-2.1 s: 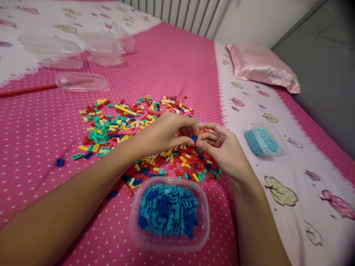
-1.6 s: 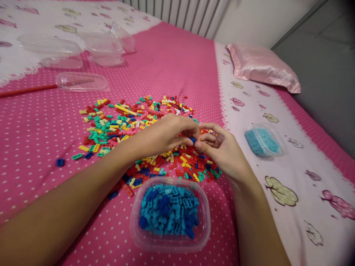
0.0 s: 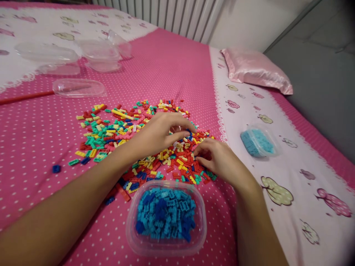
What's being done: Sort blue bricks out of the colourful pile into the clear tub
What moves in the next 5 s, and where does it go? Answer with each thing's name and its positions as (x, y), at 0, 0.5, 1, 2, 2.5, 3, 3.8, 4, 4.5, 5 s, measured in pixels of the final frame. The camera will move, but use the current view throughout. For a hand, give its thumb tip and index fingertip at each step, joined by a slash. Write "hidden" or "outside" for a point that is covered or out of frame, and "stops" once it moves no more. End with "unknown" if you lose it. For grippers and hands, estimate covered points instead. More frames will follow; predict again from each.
left hand: (188, 134)/(195, 134) (190, 137)/(195, 133) (192, 142)/(193, 137) (186, 134)/(192, 133) (190, 138)/(195, 136) (191, 138)/(195, 136) (191, 139)/(188, 135) (191, 139)/(188, 135) (192, 137)/(192, 133) (187, 137)/(196, 133)
right hand: (199, 158)/(195, 158) (191, 138)/(196, 130) (198, 140)/(213, 135) (196, 160)/(195, 160) (196, 143)/(196, 142) (197, 138)/(198, 137) (194, 135)/(196, 143) (194, 134)/(196, 143) (193, 134)/(196, 143) (187, 138)/(190, 143)

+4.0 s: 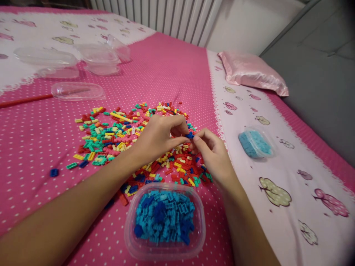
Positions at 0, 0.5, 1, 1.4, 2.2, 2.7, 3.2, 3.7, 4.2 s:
cluster of dark blue bricks: (190, 136) (192, 134) (189, 135) (191, 135) (189, 139) (190, 137) (191, 137) (190, 141) (189, 144)
left hand: (189, 141)/(186, 138) (190, 139)/(191, 135) (186, 139)/(194, 135) (191, 139)/(195, 133) (190, 141)/(191, 139) (189, 142)/(197, 138) (191, 138)/(191, 139) (191, 147)/(191, 142) (191, 152)/(188, 144)
right hand: (193, 136)/(195, 145) (191, 137)/(194, 146) (185, 141)/(188, 145) (190, 136)/(190, 135) (200, 161)/(195, 162) (196, 148)/(192, 149) (190, 142)/(196, 136) (185, 144)/(195, 136) (190, 149)/(193, 139)

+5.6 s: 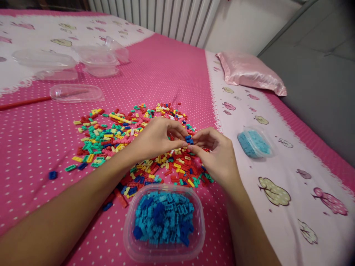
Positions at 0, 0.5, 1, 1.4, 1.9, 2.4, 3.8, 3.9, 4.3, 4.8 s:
cluster of dark blue bricks: (189, 140) (189, 138) (190, 141) (180, 136) (182, 137) (189, 142) (190, 148) (190, 149) (188, 152) (190, 148)
left hand: (186, 145)/(189, 141) (185, 145)/(188, 140) (190, 147)/(191, 138) (181, 140)/(185, 136) (179, 138)/(186, 137) (188, 144)/(194, 143) (191, 154)/(187, 148) (191, 154)/(188, 149) (190, 157)/(187, 153) (189, 157)/(192, 145)
right hand: (186, 144)/(194, 142) (189, 144)/(195, 141) (195, 144)/(192, 141) (202, 145)/(198, 142) (209, 168)/(201, 168) (197, 154)/(194, 157) (188, 151)/(191, 156) (187, 152)/(191, 157) (184, 155)/(191, 161) (191, 149)/(193, 156)

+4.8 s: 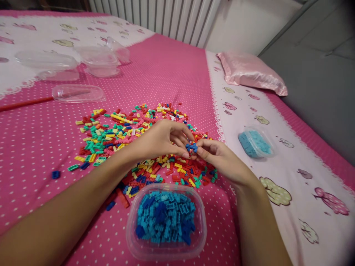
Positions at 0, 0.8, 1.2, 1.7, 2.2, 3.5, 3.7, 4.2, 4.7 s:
cluster of dark blue bricks: (191, 148) (187, 142) (185, 141) (190, 143) (196, 141) (195, 136) stops
left hand: (190, 157)/(193, 145) (189, 151)/(188, 141) (186, 148)/(185, 142) (190, 148)/(192, 139) (191, 145)/(192, 143) (191, 140)/(190, 136) (192, 140)/(191, 137) (192, 142)/(191, 140) (195, 140)/(199, 135)
right hand: (193, 149)/(194, 156) (200, 154)/(197, 156) (196, 169)/(192, 164) (190, 142)/(191, 141) (197, 135)/(201, 142) (193, 141)/(200, 133) (193, 141)/(198, 134) (190, 142)/(196, 137) (199, 133)/(199, 138)

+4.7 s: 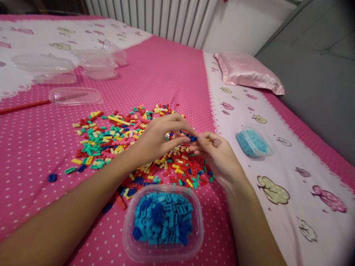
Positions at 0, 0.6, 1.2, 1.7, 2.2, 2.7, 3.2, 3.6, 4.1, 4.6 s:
cluster of dark blue bricks: (192, 138) (190, 141) (190, 139) (187, 138) (188, 139) (185, 136) (188, 142) (189, 141) (189, 142) (188, 145)
left hand: (191, 140)/(195, 136) (190, 143)/(192, 141) (188, 143)/(196, 136) (188, 144)/(193, 136) (189, 144)/(193, 135) (185, 141)/(187, 131) (185, 144)/(188, 142) (187, 142)/(187, 140) (187, 141)/(188, 142) (187, 143)/(189, 144)
right hand: (195, 133)/(195, 139) (193, 134)/(195, 146) (192, 135)/(188, 147) (188, 140)/(194, 136) (187, 140)/(191, 140) (201, 135)/(199, 134) (187, 146)/(189, 139) (188, 144)/(192, 141) (188, 145)/(190, 142) (186, 149)/(193, 140)

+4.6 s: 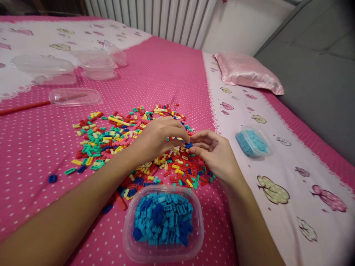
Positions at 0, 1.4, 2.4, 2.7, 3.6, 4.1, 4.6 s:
cluster of dark blue bricks: (188, 145) (184, 140) (184, 134) (184, 134) (187, 135) (187, 135) (189, 138)
left hand: (187, 143)/(189, 145) (184, 141)/(181, 142) (191, 136)/(177, 145) (190, 136)/(176, 145) (196, 138)/(186, 143) (194, 135)/(190, 131) (195, 142)/(188, 141)
right hand: (186, 149)/(193, 140) (201, 177)/(198, 175) (202, 177)/(197, 176) (199, 162)/(195, 165) (189, 143)/(191, 142) (188, 142)/(193, 142) (192, 140)/(196, 141)

